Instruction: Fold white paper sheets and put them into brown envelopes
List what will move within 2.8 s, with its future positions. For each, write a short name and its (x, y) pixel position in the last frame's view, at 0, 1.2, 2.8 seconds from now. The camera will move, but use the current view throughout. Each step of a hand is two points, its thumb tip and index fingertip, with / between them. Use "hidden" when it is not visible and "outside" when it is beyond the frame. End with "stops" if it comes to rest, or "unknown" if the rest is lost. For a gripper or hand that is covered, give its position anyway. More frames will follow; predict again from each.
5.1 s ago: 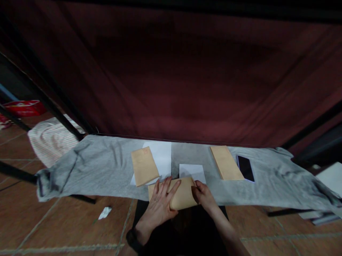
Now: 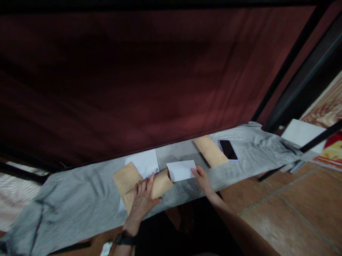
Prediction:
brown envelope: (150, 190) (163, 185) (179, 162)
left hand: (157, 196)/(153, 174) (169, 195)/(168, 171) (176, 177)/(170, 173)
right hand: (193, 169)/(191, 171) (180, 180)/(178, 183) (190, 171)/(189, 170)

